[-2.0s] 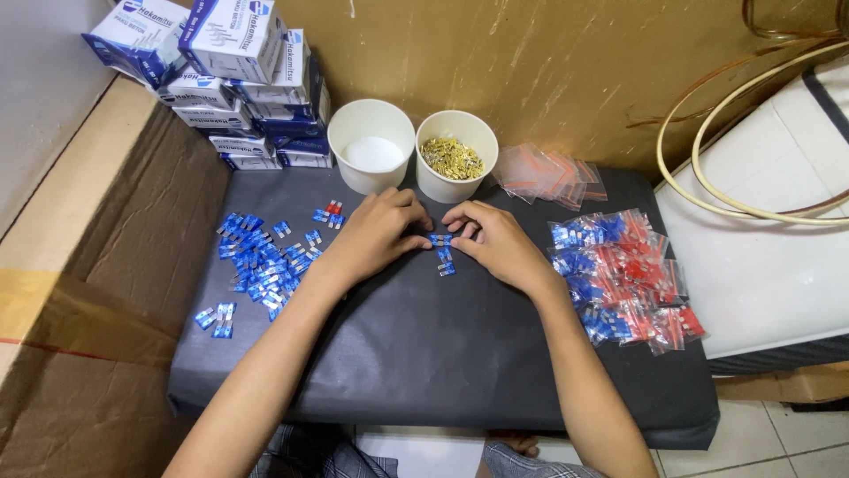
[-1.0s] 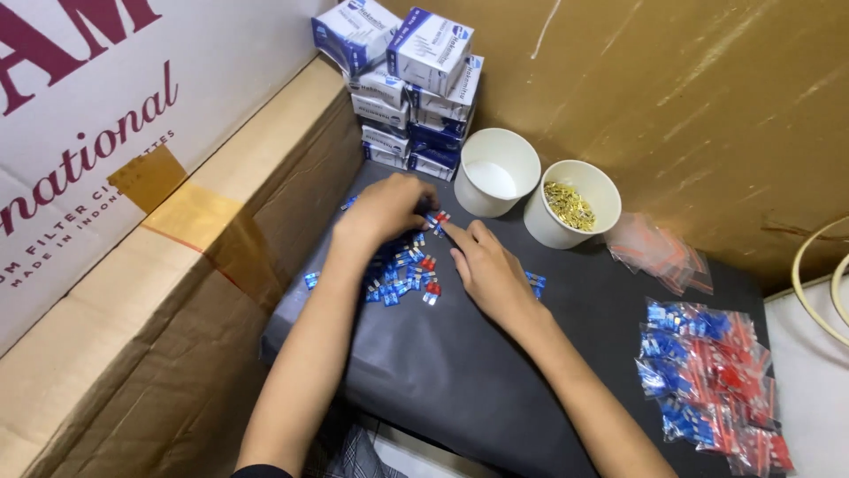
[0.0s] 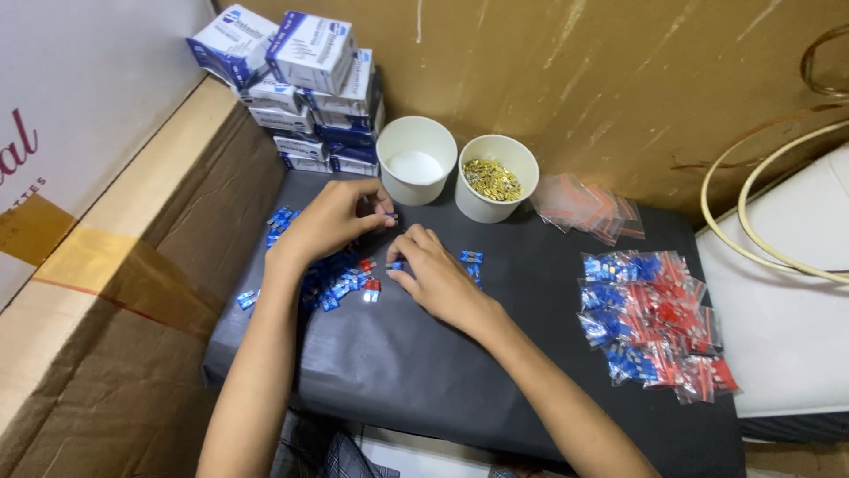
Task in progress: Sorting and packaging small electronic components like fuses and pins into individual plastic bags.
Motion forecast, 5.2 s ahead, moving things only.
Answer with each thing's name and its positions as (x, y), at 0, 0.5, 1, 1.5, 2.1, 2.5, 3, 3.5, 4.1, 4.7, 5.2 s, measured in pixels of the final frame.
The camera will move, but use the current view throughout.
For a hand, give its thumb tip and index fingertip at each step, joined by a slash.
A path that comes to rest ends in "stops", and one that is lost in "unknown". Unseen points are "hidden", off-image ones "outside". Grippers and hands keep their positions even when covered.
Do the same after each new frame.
blue blade fuse: (395, 266) (491, 268) hidden hidden (492, 277) stops
blue blade fuse: (391, 216) (459, 261) (457, 266) (460, 272) (454, 267) stops
blue blade fuse: hidden hidden hidden hidden hidden hidden hidden (325, 226) (340, 219) (445, 256) (470, 254)
blue blade fuse: hidden hidden hidden hidden hidden hidden hidden hidden (331, 233) (450, 266) (498, 269)
left hand: (386, 225)/(386, 215) (459, 261)/(461, 250) (455, 278)/(459, 256) (460, 281)/(466, 244) (319, 226)/(320, 202) (331, 249)/(330, 222) (326, 246)/(326, 229) (305, 231)/(306, 218) (320, 227)/(318, 220) (438, 257)/(445, 253) (464, 253)/(467, 249)
right hand: (395, 277)/(396, 262) (498, 265)/(490, 258) (495, 283)/(479, 256) (490, 282)/(483, 260) (385, 307)/(375, 284) (363, 286)/(362, 261) (360, 247)/(346, 226) (336, 249)/(347, 239) (339, 248)/(340, 239) (456, 271)/(458, 264) (504, 263)/(501, 261)

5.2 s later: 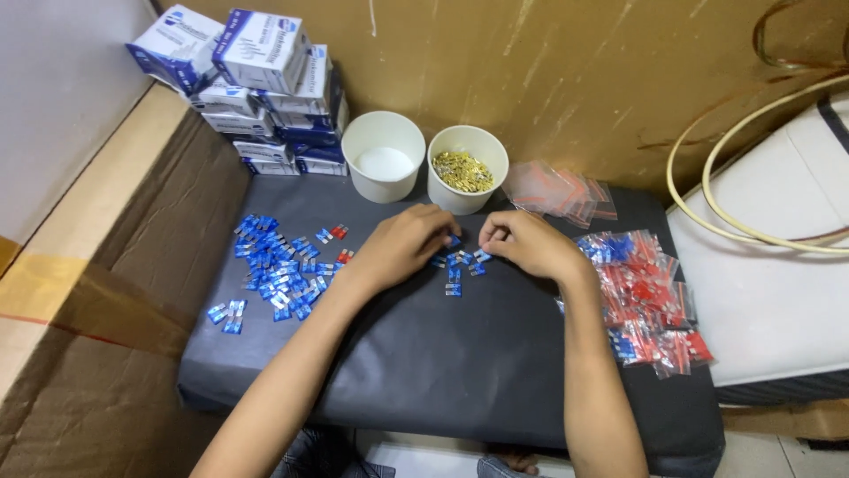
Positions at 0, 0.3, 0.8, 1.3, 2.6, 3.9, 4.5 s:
blue blade fuse: (482, 255) (477, 253) (465, 250) (452, 246) (452, 246) hidden hidden
left hand: (448, 240)/(450, 236) (441, 238)/(443, 236) (441, 245)/(446, 234) (277, 217)/(277, 207) (299, 235)/(303, 226) (530, 196)/(545, 185) (543, 194)/(550, 197)
right hand: (488, 249)/(485, 246) (487, 249)/(478, 240) (475, 251)/(475, 239) (330, 278)/(320, 252) (311, 251)/(311, 246) (567, 218)/(560, 239) (568, 215)/(559, 209)

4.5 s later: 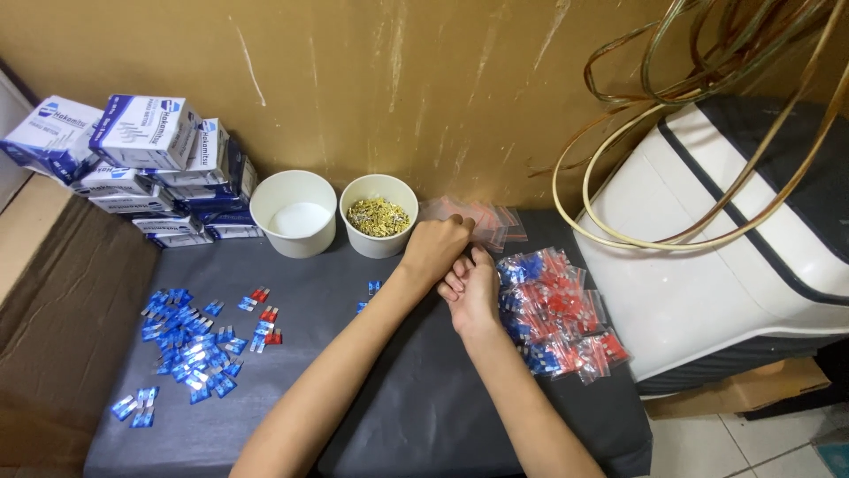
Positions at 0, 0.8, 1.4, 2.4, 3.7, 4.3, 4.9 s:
small clear zip bag: hidden hidden (459, 216) (365, 261) (369, 267) stops
left hand: (455, 231)/(462, 232) (459, 234)/(461, 237) (472, 215)/(475, 206) (356, 252)/(353, 247) (365, 259)/(360, 267) (369, 273)/(358, 282) (360, 276)/(340, 293)
right hand: (478, 247)/(469, 242) (476, 247)/(475, 237) (481, 240)/(488, 228) (379, 269)/(377, 270) (371, 275)/(374, 274) (374, 275)/(376, 287) (379, 284)/(369, 289)

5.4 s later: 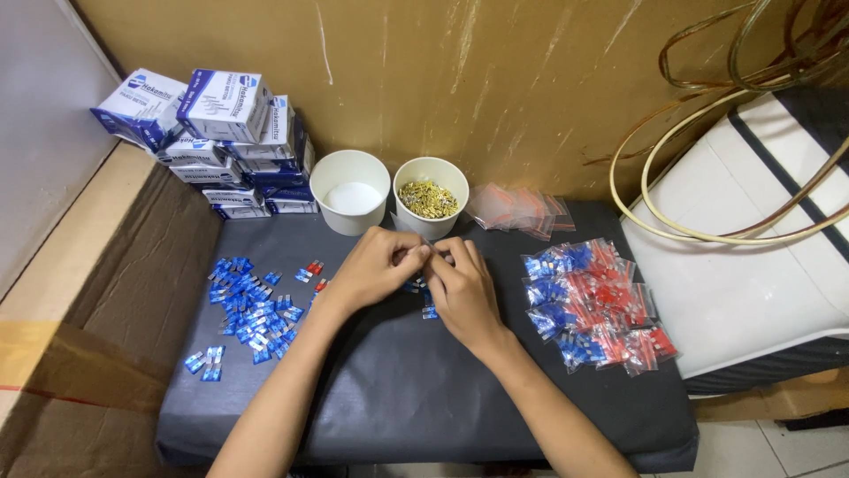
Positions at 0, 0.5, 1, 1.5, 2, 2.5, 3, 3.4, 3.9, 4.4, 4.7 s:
small clear zip bag: (430, 248) (427, 238) (426, 249) (426, 253) (406, 230) (396, 232) (412, 253) (424, 265) (415, 262) (409, 259) (407, 257)
blue blade fuse: hidden hidden hidden hidden hidden (435, 278) (469, 236) (436, 256) (408, 278) (404, 273) (402, 272)
left hand: (421, 254)/(398, 273) (431, 258)/(431, 212) (437, 262)/(435, 236) (440, 271)/(439, 241) (395, 205)/(425, 207) (368, 196)/(422, 203) (403, 220)/(439, 241) (422, 245)/(445, 267) (406, 225)/(444, 250) (397, 221)/(440, 241) (396, 219)/(440, 238)
right hand: (428, 265)/(421, 264) (433, 253)/(416, 249) (431, 258)/(413, 257) (437, 255)/(410, 282) (430, 262)/(430, 254) (421, 278)/(422, 271) (467, 237)/(475, 230) (443, 250)/(441, 249) (449, 264)/(445, 254) (442, 279)/(443, 270) (447, 273)/(441, 268)

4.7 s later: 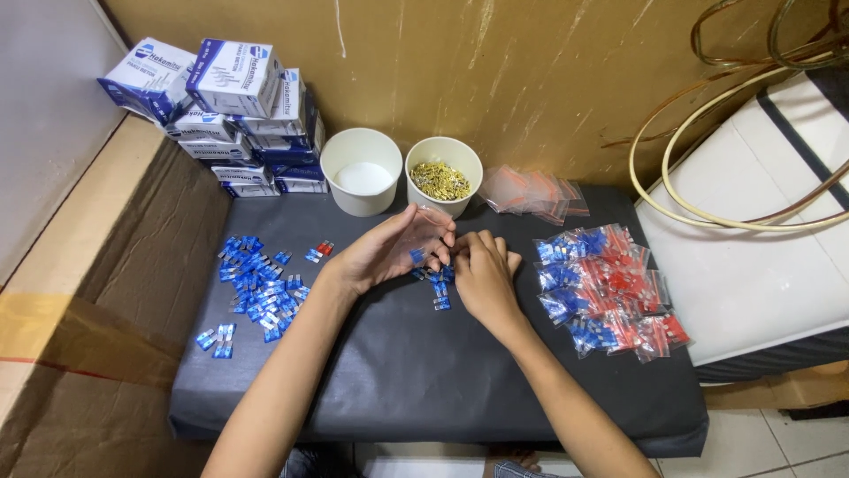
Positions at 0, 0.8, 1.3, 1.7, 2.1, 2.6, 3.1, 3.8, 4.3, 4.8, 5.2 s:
small clear zip bag: (422, 240) (422, 239) (431, 248) (439, 257) (438, 256) (439, 257) (438, 256) (432, 249) (418, 227) (419, 229) (425, 237)
blue blade fuse: (419, 274) (419, 274) (419, 274) (419, 274) (419, 274) (419, 274) (419, 274) (419, 274) (419, 274) (450, 241) (466, 225)
blue blade fuse: (417, 255) (418, 255) (423, 261) (430, 269) (429, 268) (431, 269) (429, 269) (424, 263) (413, 247) (414, 249) (420, 253)
blue blade fuse: (448, 270) (449, 262) (471, 233) (464, 238) (467, 237) (464, 241) (462, 239) (429, 259) (420, 242) (420, 244) (425, 249)
left hand: (412, 201)/(456, 222) (410, 199)/(456, 220) (426, 220)/(460, 238) (440, 233)/(462, 255) (440, 230)/(461, 255) (445, 232)/(466, 260) (441, 231)/(465, 255) (428, 214)/(461, 234) (389, 191)/(446, 200) (391, 192)/(446, 201) (410, 207)/(454, 218)
right hand: (459, 258)/(454, 253) (449, 262)/(452, 247) (475, 235)/(477, 233) (474, 238)/(472, 232) (472, 239)/(471, 233) (469, 241)/(465, 233) (466, 241)/(463, 232) (480, 236)/(484, 203) (411, 287)/(423, 266) (446, 245)/(452, 236) (467, 232)/(475, 227)

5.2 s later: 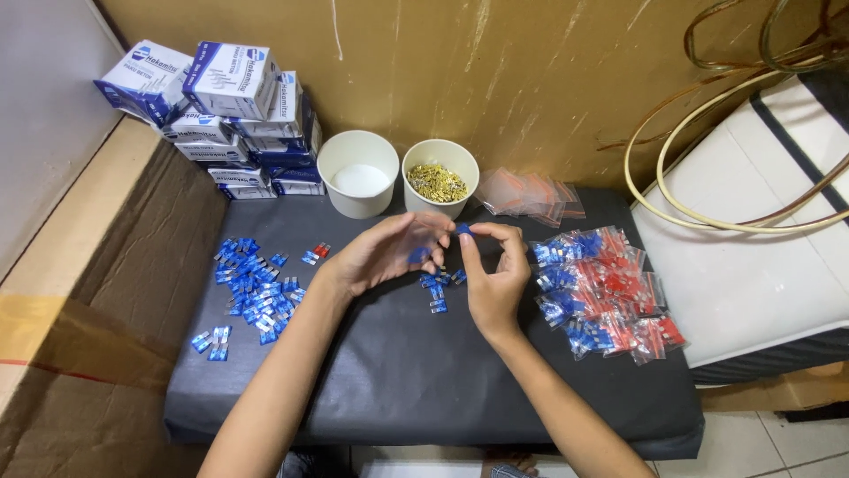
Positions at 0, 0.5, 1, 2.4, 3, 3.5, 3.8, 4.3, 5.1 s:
small clear zip bag: (422, 240) (434, 258) (428, 245) (417, 231) stops
blue blade fuse: (462, 228) (476, 233) (425, 256) (413, 244) stops
blue blade fuse: (422, 252) (427, 270) (427, 257) (417, 243) stops
left hand: (406, 210)/(451, 221) (433, 232)/(461, 254) (421, 216)/(455, 237) (398, 198)/(445, 213) stops
right hand: (464, 235)/(472, 230) (472, 235)/(483, 234) (474, 238)/(468, 229) (444, 252)/(438, 243) (434, 263)/(433, 259) (437, 265)/(435, 262) (442, 276)/(433, 258) (436, 280)/(439, 270) (440, 272)/(436, 261)

